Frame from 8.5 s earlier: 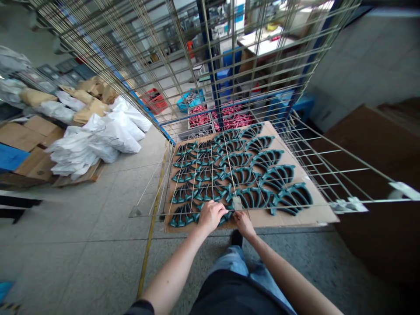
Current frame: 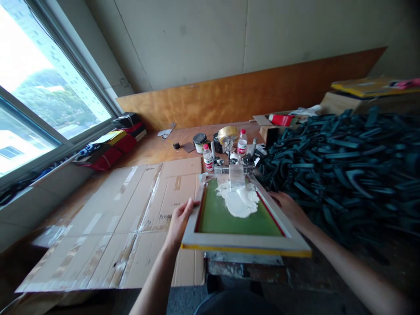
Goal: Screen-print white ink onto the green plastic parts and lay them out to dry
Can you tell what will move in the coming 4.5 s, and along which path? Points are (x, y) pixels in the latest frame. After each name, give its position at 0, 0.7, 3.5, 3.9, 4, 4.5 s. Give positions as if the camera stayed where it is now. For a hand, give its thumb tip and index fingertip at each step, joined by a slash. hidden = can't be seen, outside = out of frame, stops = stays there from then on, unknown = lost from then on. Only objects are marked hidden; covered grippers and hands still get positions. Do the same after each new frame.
screen-printing frame with green mesh: (238, 208) (236, 222) (237, 160) (238, 216) (236, 221) (234, 220)
small squeegee: (237, 175) (235, 199) hidden (234, 182) (234, 182) (243, 226)
left hand: (192, 199)/(200, 202) (203, 224)/(202, 217) (180, 157)/(189, 170) (192, 208)/(198, 208) (199, 221)/(199, 215) (202, 227)/(201, 221)

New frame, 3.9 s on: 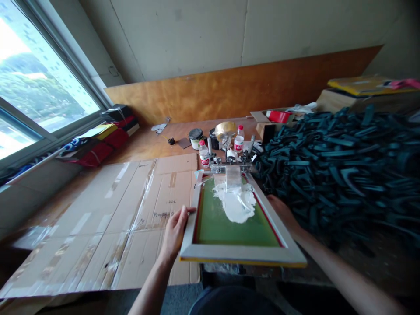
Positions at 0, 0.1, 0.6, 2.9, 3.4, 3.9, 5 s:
screen-printing frame with green mesh: (235, 214) (232, 219) (230, 217) (234, 158) (234, 158) (235, 211) (231, 218)
small squeegee: (233, 178) (233, 178) (241, 227) hidden hidden (234, 177) (234, 196)
curved green plastic part: hidden hidden hidden (281, 206) (244, 214) hidden hidden
left hand: (188, 208)/(194, 208) (195, 221)/(195, 214) (198, 226)/(197, 219) unknown
right hand: (263, 196)/(259, 193) (256, 191)/(255, 182) (247, 220)/(245, 225) (290, 207)/(278, 203) (256, 212)/(244, 208) (263, 195)/(256, 191) (235, 203)/(229, 194)

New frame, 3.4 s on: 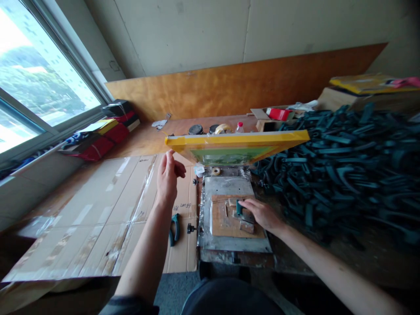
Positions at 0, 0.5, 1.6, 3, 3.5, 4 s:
screen-printing frame with green mesh: (232, 152) (232, 205) (228, 212) (231, 152) (231, 152) (228, 211)
small squeegee: hidden (232, 173) (232, 190) hidden hidden (231, 180)
curved green plastic part: (240, 207) hidden hidden (161, 236) (170, 242) (170, 242)
curved green plastic part: hidden hidden hidden (278, 188) (229, 209) hidden
left hand: (171, 155)/(181, 158) (185, 204)/(192, 206) (195, 219)/(192, 210) (166, 233)/(164, 245) (172, 159)/(180, 158) (194, 214)/(193, 208)
right hand: (252, 206)/(241, 203) (259, 190)/(253, 186) (232, 197)/(227, 188) (278, 188)/(283, 190) (235, 210)/(226, 207) (248, 182)/(248, 171)

